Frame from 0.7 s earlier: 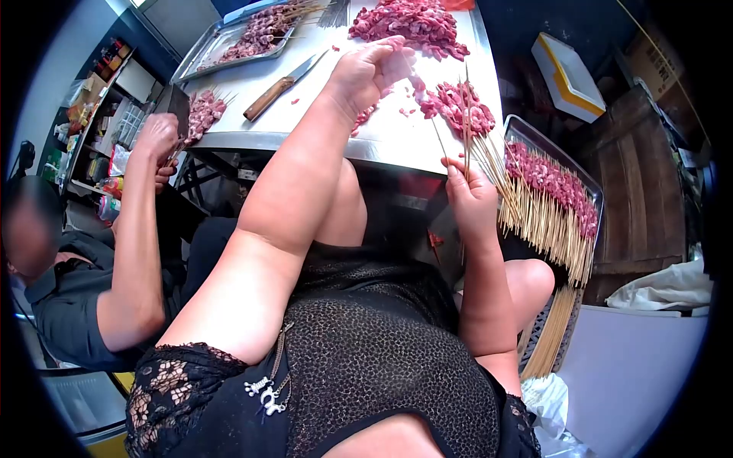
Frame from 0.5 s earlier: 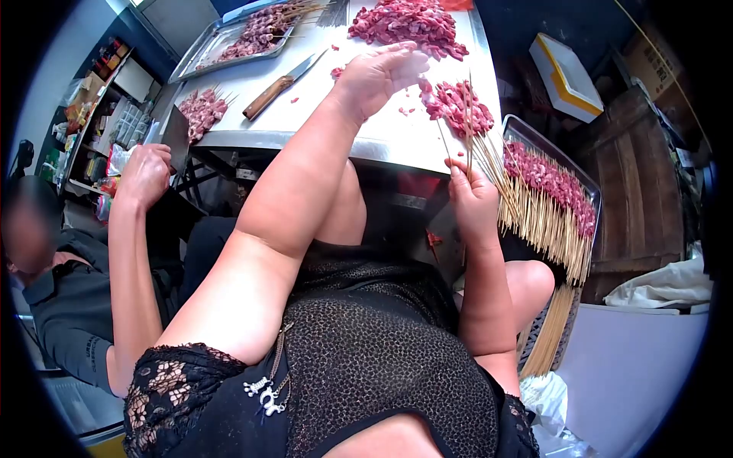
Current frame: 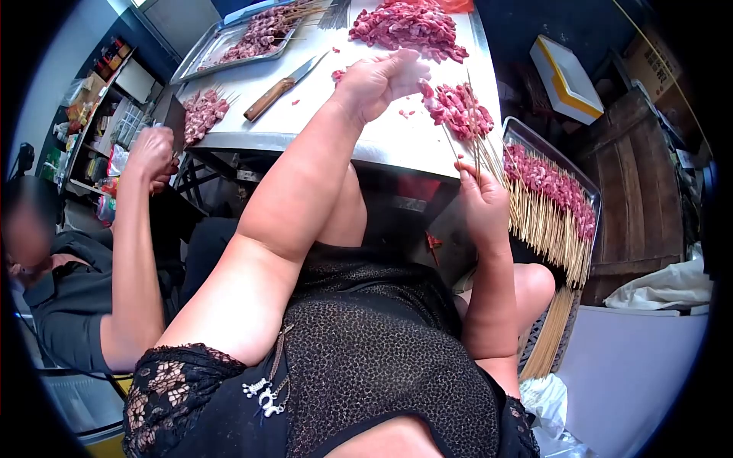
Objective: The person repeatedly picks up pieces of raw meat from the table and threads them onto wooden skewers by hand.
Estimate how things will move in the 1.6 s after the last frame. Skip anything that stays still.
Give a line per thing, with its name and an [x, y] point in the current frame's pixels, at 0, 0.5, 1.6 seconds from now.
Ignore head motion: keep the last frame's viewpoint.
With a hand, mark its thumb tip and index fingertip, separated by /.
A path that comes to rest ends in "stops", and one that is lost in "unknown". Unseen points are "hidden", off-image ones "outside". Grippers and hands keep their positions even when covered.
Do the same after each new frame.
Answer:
bunch of wooden skewers: [476, 143] [475, 144] [467, 157]
piece of raw meat: [424, 85] [435, 89] [427, 105]
left hand: [405, 51]/[417, 58] [422, 71]/[434, 71] [422, 71]/[436, 73]
right hand: [464, 174]/[457, 166] [458, 171]/[450, 162] [447, 185]/[443, 172]

